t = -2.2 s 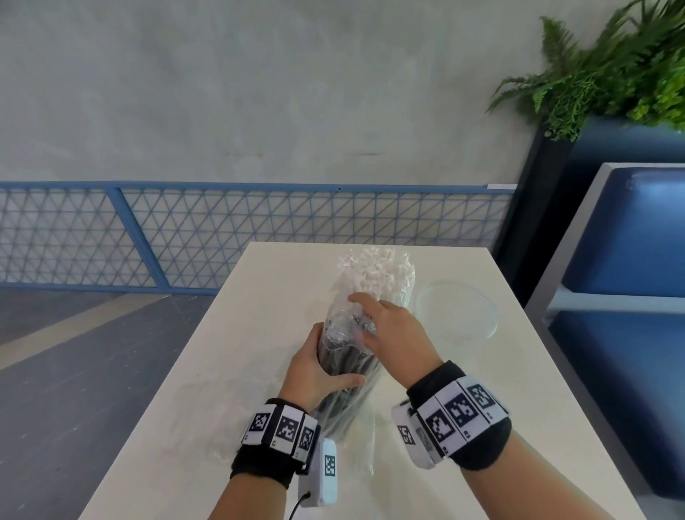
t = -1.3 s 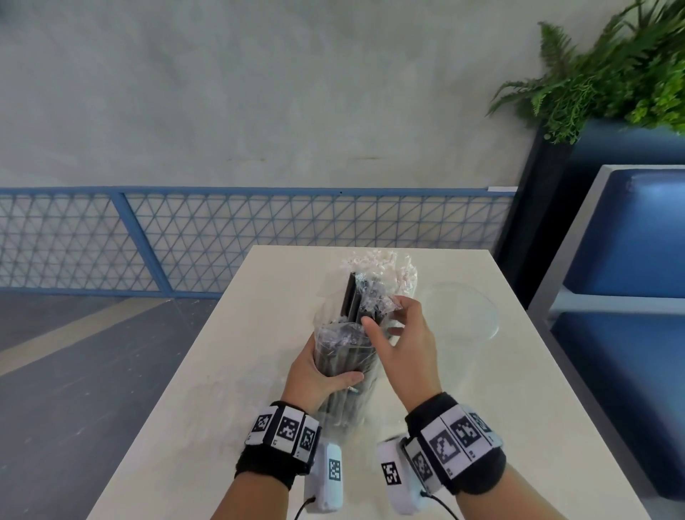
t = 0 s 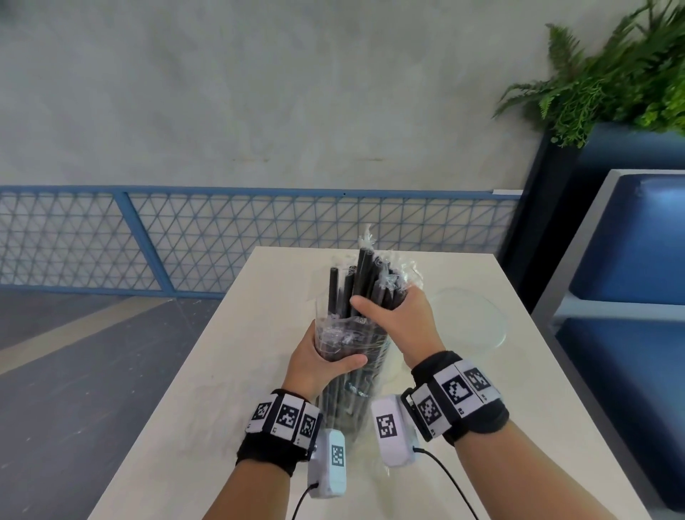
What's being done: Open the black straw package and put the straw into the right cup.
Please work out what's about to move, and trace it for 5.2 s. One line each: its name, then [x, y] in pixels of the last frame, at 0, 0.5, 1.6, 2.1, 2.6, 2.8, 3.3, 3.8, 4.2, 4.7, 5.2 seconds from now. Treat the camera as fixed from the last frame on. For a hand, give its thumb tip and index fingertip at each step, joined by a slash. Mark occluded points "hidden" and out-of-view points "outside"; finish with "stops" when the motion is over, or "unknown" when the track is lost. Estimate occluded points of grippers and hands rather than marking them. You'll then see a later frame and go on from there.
clear plastic package of black straws: [349, 373] [355, 373] [358, 367] [373, 368] [379, 371] [377, 373] [375, 394] [369, 404] [367, 402] [371, 392] [371, 390]
bunch of wrapped black straws: [375, 300] [412, 267] [551, 248] [545, 244] [471, 316] [473, 328] stops
left hand: [368, 361]/[343, 322] [369, 359]/[349, 324] [361, 340]/[346, 323] [379, 339]/[363, 317] [386, 342]/[369, 318] [384, 344]/[366, 320] [388, 388]/[374, 333] [380, 395]/[370, 328] [373, 378]/[370, 352] [358, 322]/[349, 295] [346, 290]/[346, 292]
right hand: [347, 295]/[365, 298] [385, 252]/[394, 249] [518, 221]/[519, 227] [512, 229]/[535, 227] [447, 295]/[477, 287] [458, 284]/[495, 269] [379, 349]/[387, 327] [357, 367]/[355, 323] [350, 348]/[357, 330] [360, 330]/[361, 313] [362, 328]/[360, 320]

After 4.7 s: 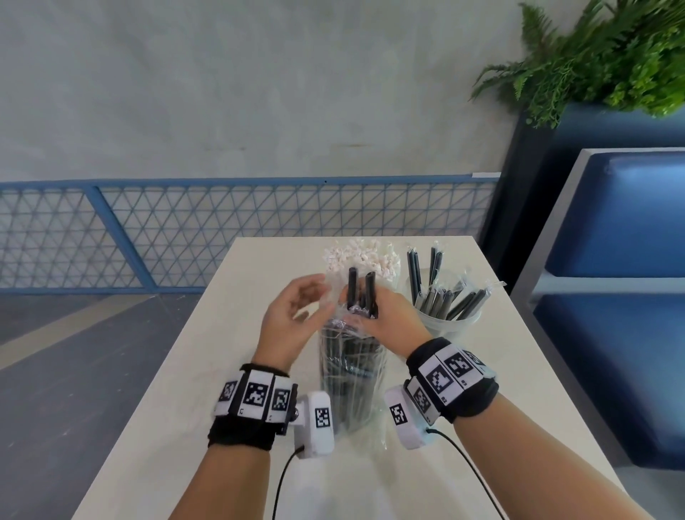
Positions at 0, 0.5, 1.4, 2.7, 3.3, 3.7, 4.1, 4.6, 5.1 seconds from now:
bunch of wrapped black straws: hidden hidden hidden hidden [363, 309] [372, 304] [375, 305] [378, 304] [370, 309]
left hand: [336, 305]/[326, 279] [323, 274]/[322, 276] [366, 391]/[341, 309] [356, 358]/[345, 331] [373, 366]/[351, 324] [368, 364]/[354, 330] [346, 304]/[325, 265] [330, 249]/[326, 258] [336, 275]/[334, 276]
right hand: [339, 313]/[339, 297] [341, 312]/[338, 304] [334, 331]/[329, 312] [371, 312]/[366, 312] [336, 323]/[371, 295] [350, 302]/[378, 273] [355, 303]/[380, 285] [353, 303]/[377, 283] [354, 310]/[365, 281]

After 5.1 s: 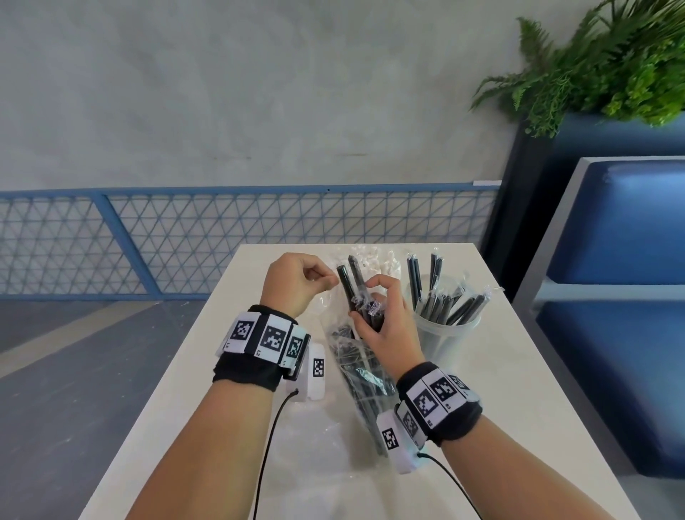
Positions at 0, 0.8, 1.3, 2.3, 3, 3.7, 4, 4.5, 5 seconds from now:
clear plastic package of black straws: [365, 377] [361, 380] [360, 372] [360, 365] [364, 364] [360, 357] [357, 364] [353, 364] [347, 356]
bunch of wrapped black straws: [370, 313] [374, 318] [377, 307] [405, 286] [431, 250] [433, 243] [437, 244] [434, 238] [421, 233]
left hand: [338, 281]/[336, 282] [314, 270]/[308, 250] [379, 380]/[353, 323] [371, 377]/[356, 337] [375, 340]/[355, 319] [365, 333]/[351, 316] [362, 348]/[346, 322] [371, 346]/[349, 311] [355, 334]/[338, 313]
right hand: [355, 314]/[366, 286] [343, 313]/[360, 292] [351, 297]/[359, 285] [376, 295]/[383, 267] [409, 229]/[414, 221] [415, 221]/[420, 217] [432, 212]/[435, 212] [430, 205]/[435, 205] [391, 231]/[398, 224]

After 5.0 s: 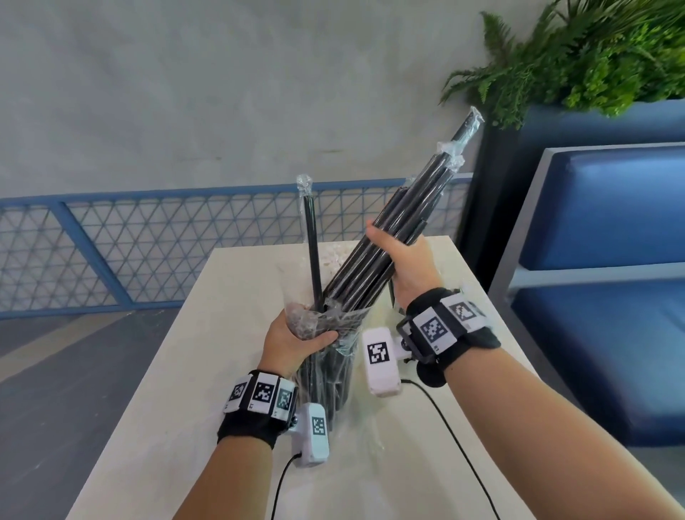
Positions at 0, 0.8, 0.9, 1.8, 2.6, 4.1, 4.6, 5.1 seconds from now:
clear plastic package of black straws: [326, 359] [321, 352] [320, 352] [343, 349] [341, 349] [339, 357] [334, 352] [330, 347]
bunch of wrapped black straws: [394, 231] [489, 178] [516, 173] [426, 244] [415, 292] hidden hidden hidden
single wrapped black straw: [312, 252] [312, 252] [312, 252] [312, 252] [312, 252] [342, 253] [345, 268] [476, 200]
left hand: [334, 336]/[315, 316] [320, 320]/[302, 308] [318, 319]/[302, 308] [344, 322]/[328, 305] [340, 324]/[328, 303] [329, 270]/[325, 268] [310, 270]/[308, 274] [310, 261]/[298, 258]
right hand: [364, 230]/[371, 223] [447, 176]/[460, 179] [466, 166]/[479, 169] [394, 264]/[408, 253] [404, 284]/[425, 258] [336, 253]/[334, 245] [351, 258]/[342, 254] [470, 194]/[466, 188]

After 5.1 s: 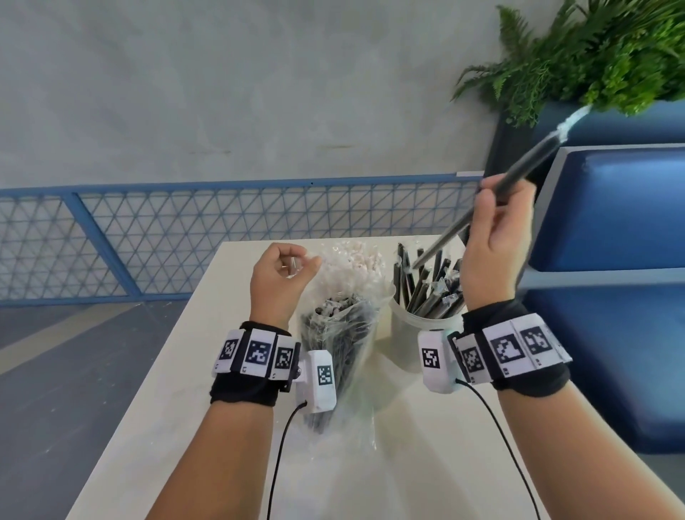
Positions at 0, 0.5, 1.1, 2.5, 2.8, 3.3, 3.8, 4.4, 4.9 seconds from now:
clear plastic package of black straws: [337, 343] [341, 342] [339, 347] [339, 340] [336, 339] [333, 335] [324, 344] [303, 346] [331, 355]
left hand: [319, 256]/[307, 252] [323, 259]/[309, 252] [329, 269]/[309, 250] [347, 287]/[308, 261] [314, 270]/[307, 272] [295, 266]/[290, 272] [337, 368]/[312, 293] [308, 337]/[299, 308] [346, 367]/[331, 313]
right hand: [485, 191]/[481, 185] [386, 249]/[401, 223] [339, 260]/[348, 261] [342, 240]/[357, 253] [341, 238]/[353, 248] [338, 240]/[353, 249] [322, 251]/[337, 250] [339, 289]/[343, 279] [351, 296]/[351, 312]

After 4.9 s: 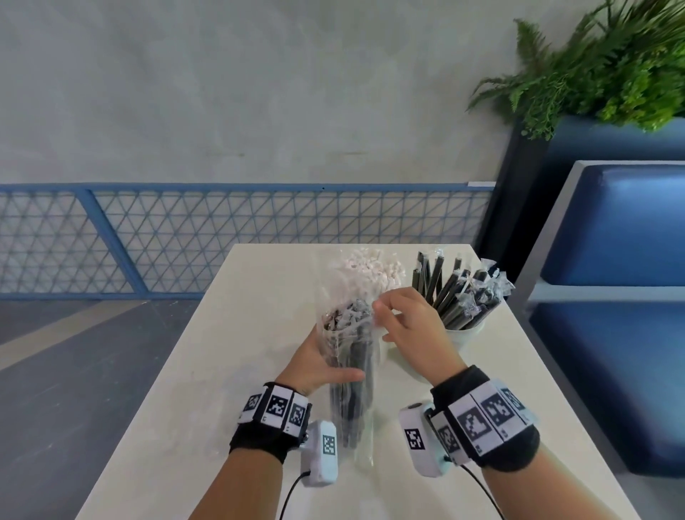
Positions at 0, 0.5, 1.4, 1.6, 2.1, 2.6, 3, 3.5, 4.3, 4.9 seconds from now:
clear plastic package of black straws: [350, 362] [350, 367] [345, 385] [345, 388] [347, 366] [353, 355] [353, 353] [355, 353] [346, 350] [358, 341]
bunch of wrapped black straws: hidden hidden [349, 338] [351, 338] [370, 322] [391, 307] [411, 282] [423, 276] [518, 244] [476, 266]
left hand: [365, 375]/[348, 320] [357, 366]/[344, 339] [356, 387]/[352, 345] [358, 377]/[349, 340] [352, 344]/[355, 338] [358, 327]/[366, 319] [356, 331]/[362, 334] [357, 327]/[354, 336] [345, 323]/[344, 333] [353, 321]/[356, 320]
right hand: [374, 303]/[373, 320] [360, 331]/[370, 297] [328, 357]/[346, 322] [328, 348]/[346, 317] [344, 288]/[367, 266] [374, 267]/[410, 244] [408, 225]/[439, 205] [422, 233]/[432, 227] [548, 191]/[570, 195] [474, 226]/[504, 219]

